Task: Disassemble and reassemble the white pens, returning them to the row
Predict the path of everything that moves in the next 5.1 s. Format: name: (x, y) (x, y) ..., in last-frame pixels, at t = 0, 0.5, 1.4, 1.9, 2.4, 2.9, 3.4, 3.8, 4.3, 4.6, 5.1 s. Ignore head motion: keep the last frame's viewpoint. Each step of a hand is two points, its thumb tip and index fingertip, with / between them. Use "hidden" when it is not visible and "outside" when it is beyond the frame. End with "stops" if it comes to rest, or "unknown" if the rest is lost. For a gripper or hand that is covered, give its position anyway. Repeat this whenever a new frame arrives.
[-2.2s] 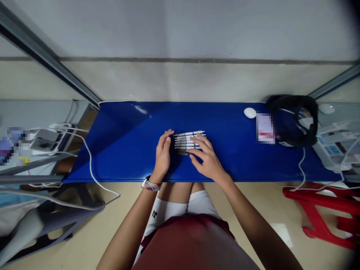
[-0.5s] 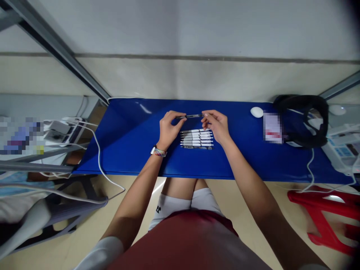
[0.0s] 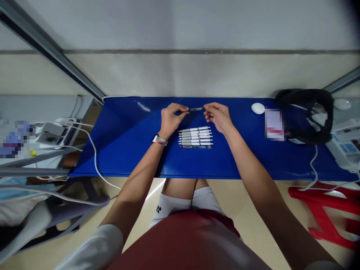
left hand: (189, 112)/(188, 112) (187, 116)/(186, 115) (187, 115)/(185, 112) (184, 111)/(182, 117) (180, 111)/(179, 108) (179, 111)/(178, 108) (179, 111)/(177, 108) (178, 110)/(177, 107) (179, 110)/(177, 107) (180, 111)/(179, 108) (185, 112)/(183, 114)
right hand: (204, 105)/(205, 107) (202, 113)/(203, 113) (206, 113)/(206, 112) (207, 112)/(207, 110) (212, 107)/(212, 106) (213, 106)/(213, 105) (215, 106)/(214, 105) (214, 107)/(214, 106) (214, 106)/(214, 106) (213, 106)/(213, 106) (206, 109)/(206, 108)

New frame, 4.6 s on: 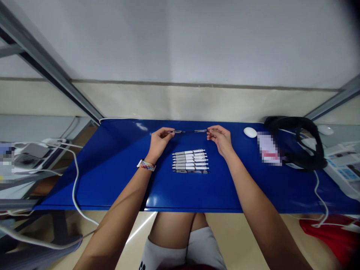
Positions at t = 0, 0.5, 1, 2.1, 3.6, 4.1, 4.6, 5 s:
left hand: (176, 134)/(175, 131) (180, 136)/(179, 137) (181, 138)/(179, 125) (181, 136)/(179, 132) stops
right hand: (208, 130)/(208, 130) (201, 133)/(201, 132) (201, 133)/(201, 132) (205, 130)/(198, 128) (206, 126)/(202, 126) (207, 125)/(202, 126) (206, 127)/(204, 126) (206, 127)/(205, 126)

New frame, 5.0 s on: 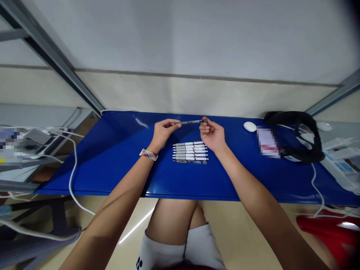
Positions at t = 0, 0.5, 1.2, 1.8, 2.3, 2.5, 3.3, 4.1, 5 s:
dark grey translucent pen: (190, 122) (190, 123) (191, 122) (191, 123) (191, 122) (190, 123) (190, 130) (191, 141) (191, 142)
left hand: (183, 125)/(180, 122) (183, 126)/(181, 123) (183, 126)/(180, 122) (184, 127)/(181, 124) (183, 126)/(180, 123) (182, 126)/(180, 123) (183, 130)/(183, 130) (183, 140)/(184, 140) (179, 131)/(186, 135)
right hand: (206, 119)/(206, 118) (207, 120)/(207, 117) (207, 115)/(206, 117) (209, 113)/(207, 118) (206, 117)/(206, 116) (207, 118)/(206, 116) (198, 129)/(198, 128) (201, 139)/(199, 141) (201, 141)/(196, 138)

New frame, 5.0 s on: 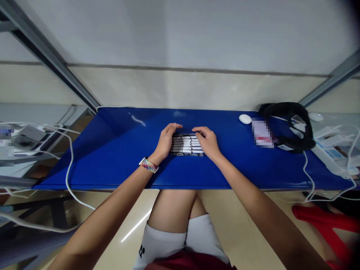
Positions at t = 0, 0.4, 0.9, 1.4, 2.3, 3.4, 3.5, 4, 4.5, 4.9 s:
dark grey translucent pen: (187, 154) (187, 154) (187, 154) (185, 158) (194, 129) (186, 119) stops
left hand: (175, 124)/(182, 128) (176, 126)/(183, 129) (173, 125)/(181, 130) (168, 124)/(174, 129) (185, 120)/(188, 126) (178, 120)/(178, 119) (178, 121)/(177, 120) (179, 119)/(177, 115) (175, 115)/(178, 123) (173, 112)/(172, 126)
right hand: (197, 133)/(192, 131) (197, 134)/(192, 130) (197, 134)/(192, 133) (190, 161)/(184, 162) (195, 129)/(193, 128) (195, 119)/(195, 117) stops

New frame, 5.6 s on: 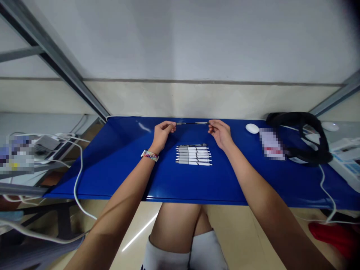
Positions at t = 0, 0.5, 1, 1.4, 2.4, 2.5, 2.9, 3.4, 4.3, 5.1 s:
left hand: (176, 124)/(176, 126) (176, 122)/(175, 130) (176, 122)/(177, 129) (177, 122)/(177, 129) (181, 125)/(181, 122) (182, 127)/(181, 122) (184, 128)/(181, 123) (185, 129)/(183, 130) (185, 127)/(184, 123) (181, 124)/(180, 122)
right hand: (211, 123)/(211, 122) (215, 123)/(214, 121) (214, 122)/(214, 122) (212, 123)/(212, 122) (204, 126)/(203, 126) (203, 126)/(203, 126) (203, 127)/(203, 127) (202, 128)/(203, 127) (209, 119)/(201, 120) (208, 123)/(204, 117)

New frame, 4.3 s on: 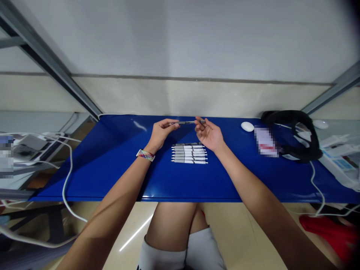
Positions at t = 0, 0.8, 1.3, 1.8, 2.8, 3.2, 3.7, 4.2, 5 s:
right hand: (204, 117)/(196, 118) (203, 121)/(199, 114) (205, 120)/(200, 115) (206, 121)/(204, 116) (204, 123)/(203, 115) (204, 121)/(203, 116) (206, 121)/(204, 113) (205, 120)/(204, 115) (204, 120)/(200, 117)

